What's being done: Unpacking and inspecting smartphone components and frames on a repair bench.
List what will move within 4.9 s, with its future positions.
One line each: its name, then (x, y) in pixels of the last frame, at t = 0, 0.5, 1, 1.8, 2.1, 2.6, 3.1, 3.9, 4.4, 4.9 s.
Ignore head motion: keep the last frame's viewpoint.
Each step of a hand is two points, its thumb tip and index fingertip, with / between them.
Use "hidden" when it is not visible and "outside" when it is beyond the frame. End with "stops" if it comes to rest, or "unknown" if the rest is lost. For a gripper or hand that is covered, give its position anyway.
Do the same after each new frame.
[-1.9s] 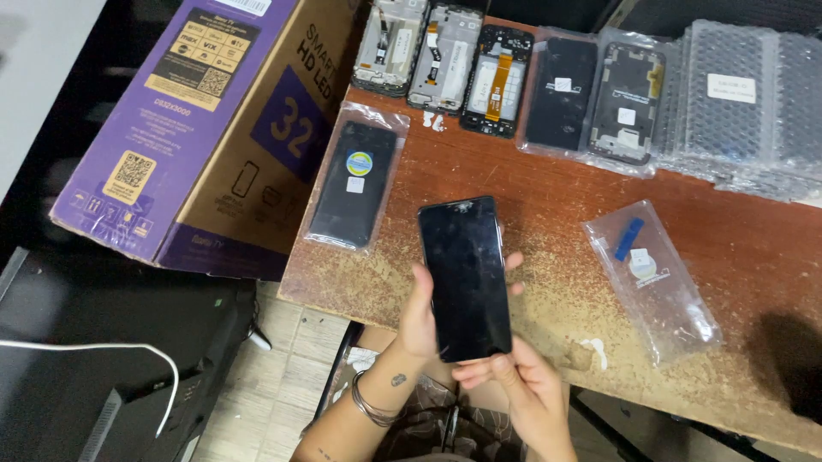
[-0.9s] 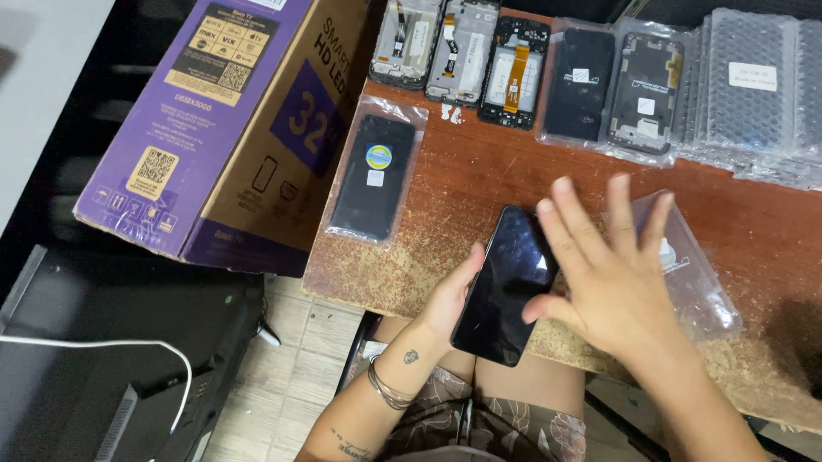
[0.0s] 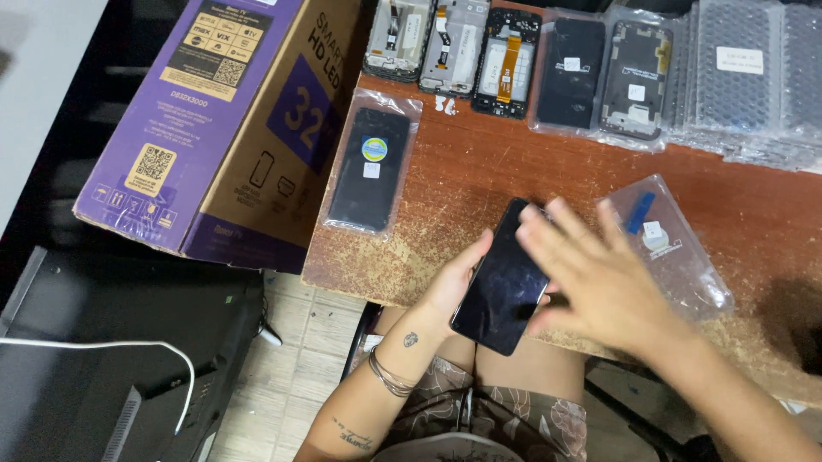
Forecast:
black phone screen with silver inner frame: (509, 277) (513, 280) (533, 258) (507, 250) (511, 251) (518, 249) (516, 248) (537, 252) stops
left hand: (490, 233)/(537, 257) (485, 231)/(545, 261) (507, 258)/(503, 207) (466, 235)/(493, 227) (478, 249)/(497, 229) (505, 290)/(510, 232) (499, 284)/(502, 231) (517, 286)/(527, 228) (520, 287)/(531, 228) (516, 285)/(522, 234)
right hand: (528, 334)/(517, 228) (589, 286)/(607, 205) (535, 299)/(564, 272) (493, 328)/(548, 271) (499, 332)/(550, 274) (503, 329)/(547, 291) (498, 329)/(534, 301) (560, 237)/(560, 232) (562, 235)/(559, 229) (564, 241)/(579, 228)

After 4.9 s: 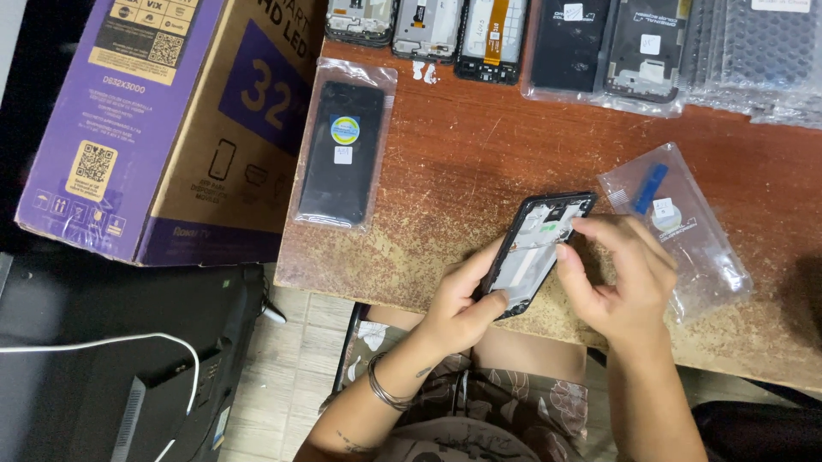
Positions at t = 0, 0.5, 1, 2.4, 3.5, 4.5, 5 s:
black phone screen with silver inner frame: (532, 254) (530, 255) (525, 257) (526, 245) (583, 197) (581, 187) (579, 186)
left hand: (507, 289)/(514, 233) (509, 291)/(513, 230) (508, 293)/(515, 228) (503, 285)/(522, 221) (590, 164)/(596, 143) (591, 155)/(589, 147) (584, 150)/(581, 142)
right hand: (560, 242)/(578, 227) (558, 232)/(561, 217) (552, 231)/(564, 233) (551, 230)/(564, 221) (606, 179)/(612, 138) (601, 190)/(609, 135) (598, 189)/(602, 136)

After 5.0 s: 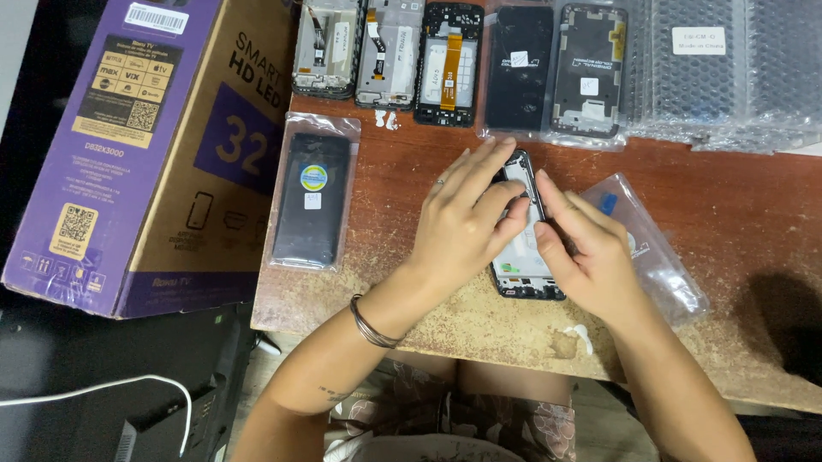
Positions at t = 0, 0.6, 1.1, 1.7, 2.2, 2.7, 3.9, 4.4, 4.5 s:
black phone screen with silver inner frame: (523, 226) (518, 225) (519, 225) (518, 228) (518, 229) (519, 227) (518, 227) (508, 257) (508, 257)
right hand: (543, 226)/(539, 180) (541, 224)/(539, 177) (544, 223)/(540, 178) (540, 226)/(539, 180) (541, 225)/(540, 180) (544, 226)/(539, 181) (546, 225)/(543, 181) (532, 212)/(534, 195) (528, 224)/(541, 193)

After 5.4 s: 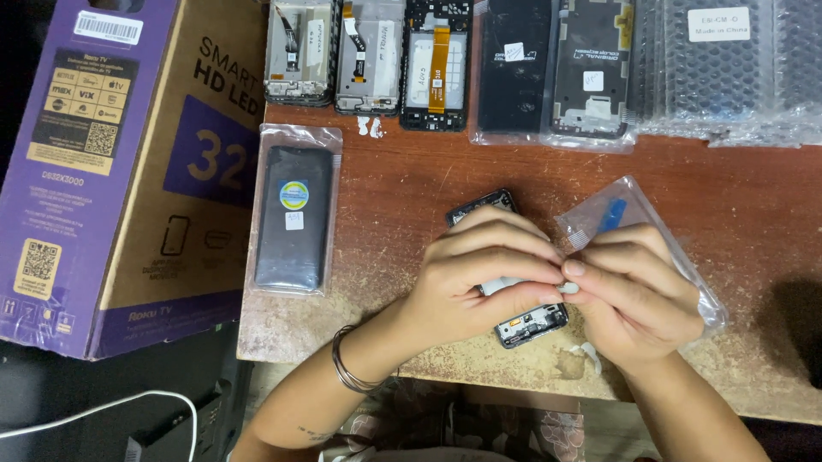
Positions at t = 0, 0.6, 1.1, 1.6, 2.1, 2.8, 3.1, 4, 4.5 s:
tiny round silver vibration motor: (569, 287) (570, 293) (562, 276) (552, 273) (546, 273) (543, 275) hidden hidden (550, 264)
left hand: (562, 296)/(562, 274) (556, 292)/(563, 283) (548, 276)/(548, 271) (535, 275)/(539, 275) (534, 276)/(530, 277) (532, 277)/(524, 279) (534, 278)/(520, 278) (552, 279)/(523, 278) (540, 266)/(539, 265)
right hand: (564, 290)/(569, 265) (567, 295)/(569, 270) (558, 277)/(562, 257) (550, 276)/(552, 255) (550, 274)/(548, 255) (552, 268)/(543, 258) (552, 274)/(544, 263) (547, 275)/(550, 257) (544, 275)/(552, 247)

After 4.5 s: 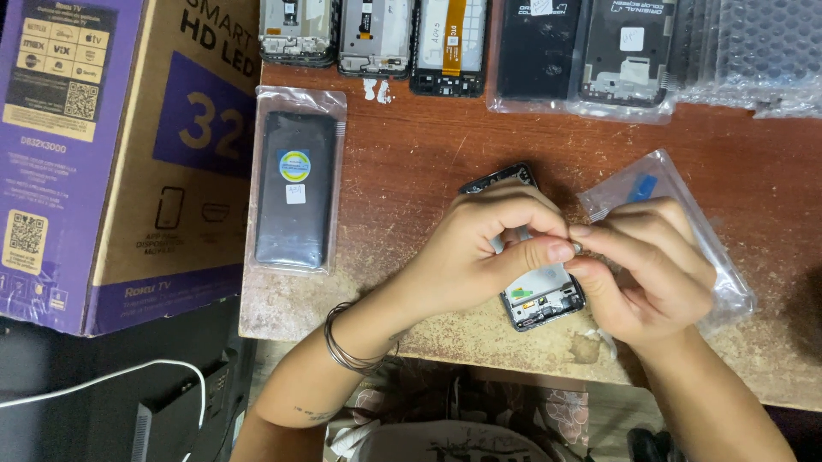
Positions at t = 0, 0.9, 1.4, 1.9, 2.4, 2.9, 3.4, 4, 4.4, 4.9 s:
tiny round silver vibration motor: (577, 248) (532, 209) stops
left hand: (568, 250)/(566, 248) (525, 184)/(527, 175) (522, 207)/(522, 207) (516, 208)/(521, 207) (507, 214)/(519, 209) (508, 211)/(515, 209) (508, 211)/(520, 198) (520, 214)/(519, 208) (516, 221)/(524, 219) (507, 209)/(530, 204)
right hand: (569, 259)/(579, 228) (541, 215)/(540, 203) (538, 203)/(537, 198) (536, 209)/(538, 204) (531, 205)/(538, 198) (534, 206)/(540, 208) (546, 205)/(542, 201) stops

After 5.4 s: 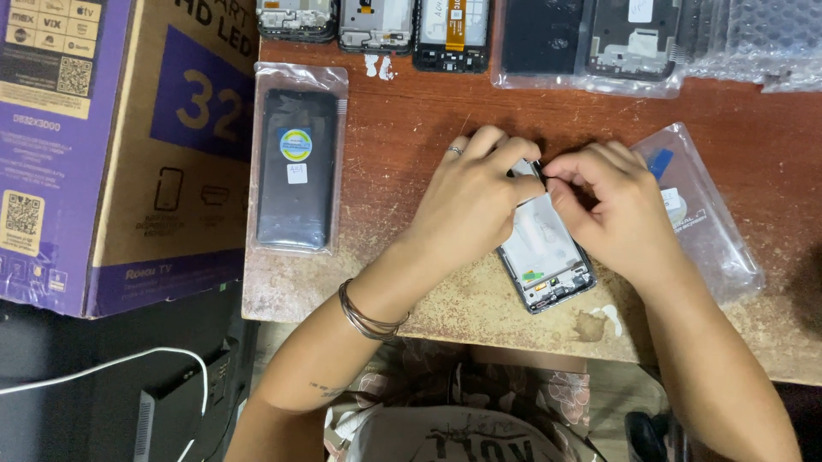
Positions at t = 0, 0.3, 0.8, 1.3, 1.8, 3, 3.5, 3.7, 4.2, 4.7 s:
black phone screen with silver inner frame: (536, 232) (536, 232) (533, 225) (537, 236) (541, 245) (566, 213) (564, 212) (565, 215) (565, 217) (554, 213)
left hand: (514, 196)/(533, 195) (538, 191)/(531, 135) (539, 185)/(513, 111) (538, 189)/(518, 150) (514, 170)/(508, 169) (550, 174)/(563, 147) (551, 175)/(556, 159) (550, 180)/(550, 161) (538, 172)/(552, 160) (523, 177)/(504, 189)
right hand: (556, 182)/(550, 175) (556, 182)/(549, 175) (557, 181)/(545, 163) (557, 178)/(550, 162) (551, 179)/(545, 162) (604, 195)/(607, 168) (597, 206)/(599, 182) (599, 205)/(602, 179) (600, 208)/(602, 172) (582, 213)/(586, 186)

